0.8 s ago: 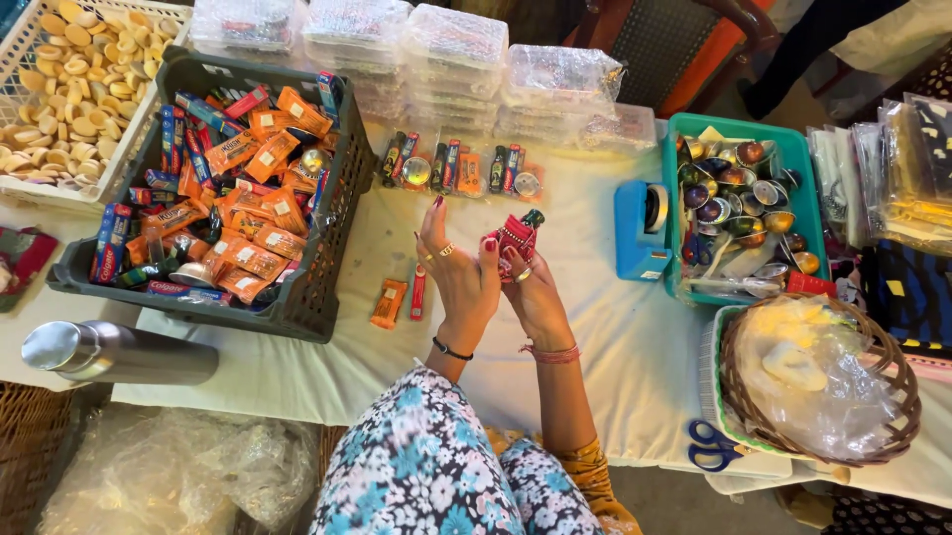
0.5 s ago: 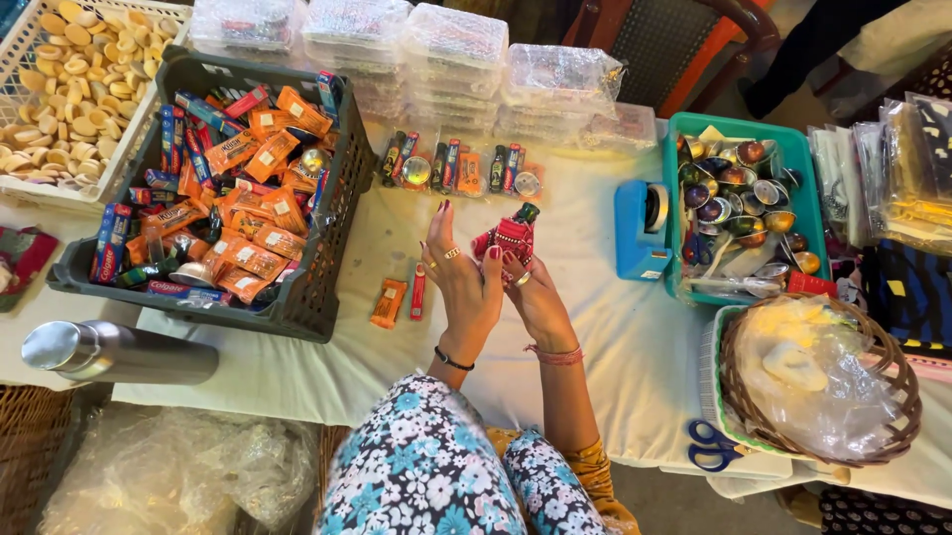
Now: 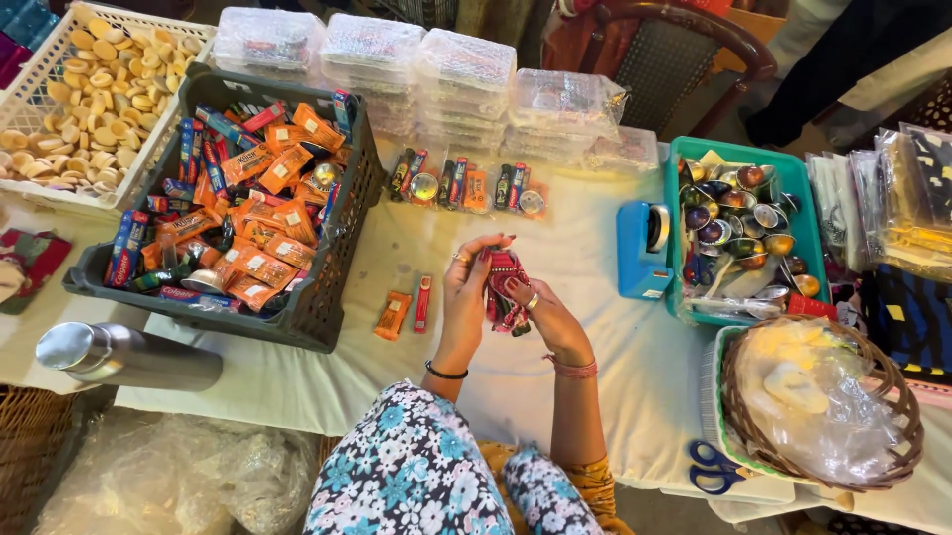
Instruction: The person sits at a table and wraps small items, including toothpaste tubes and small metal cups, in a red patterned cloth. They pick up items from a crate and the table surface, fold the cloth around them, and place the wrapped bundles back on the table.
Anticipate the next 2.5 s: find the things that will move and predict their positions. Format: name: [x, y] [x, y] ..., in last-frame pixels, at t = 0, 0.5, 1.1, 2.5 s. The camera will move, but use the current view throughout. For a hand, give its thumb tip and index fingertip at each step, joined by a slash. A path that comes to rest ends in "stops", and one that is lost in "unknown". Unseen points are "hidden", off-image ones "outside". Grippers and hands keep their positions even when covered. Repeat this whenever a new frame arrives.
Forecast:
red patterned cloth: [504, 290] [521, 295] [529, 303] [538, 248]
small dark green bottle: [519, 250] [508, 262] [512, 278] [517, 255]
left hand: [484, 252]/[494, 232] [506, 269]/[502, 237] [486, 263]/[496, 248] [523, 266]/[528, 252]
right hand: [516, 283]/[502, 288] [542, 271]/[527, 279] [531, 282]/[508, 287] [541, 241]/[533, 260]

